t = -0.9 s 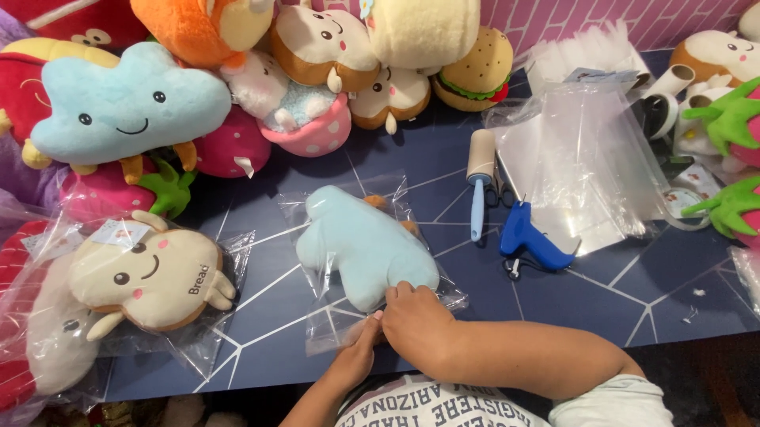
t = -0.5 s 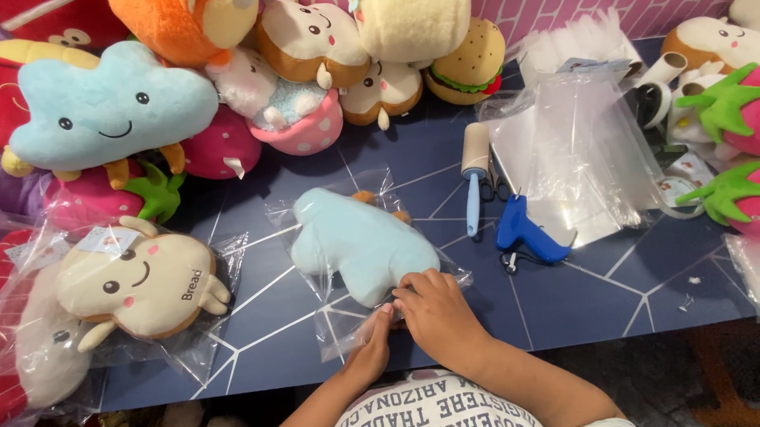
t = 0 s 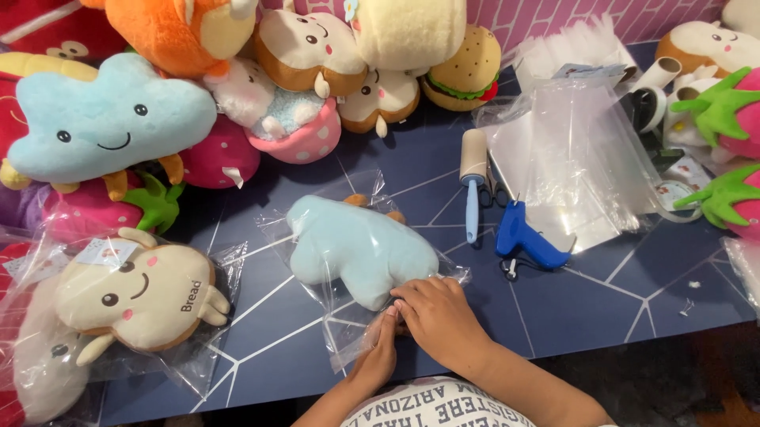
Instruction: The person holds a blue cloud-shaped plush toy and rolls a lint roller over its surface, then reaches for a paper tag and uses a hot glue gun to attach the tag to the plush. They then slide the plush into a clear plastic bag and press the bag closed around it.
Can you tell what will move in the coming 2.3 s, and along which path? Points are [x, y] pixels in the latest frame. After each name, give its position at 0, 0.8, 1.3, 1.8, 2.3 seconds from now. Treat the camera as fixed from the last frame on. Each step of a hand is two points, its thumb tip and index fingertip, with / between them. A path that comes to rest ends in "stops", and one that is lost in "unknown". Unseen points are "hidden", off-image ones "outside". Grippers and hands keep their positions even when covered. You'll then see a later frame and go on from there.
right hand: [401, 302]/[392, 293] [412, 307]/[412, 307] [407, 308]/[400, 297] [406, 316]/[409, 322] [389, 308]/[388, 306]

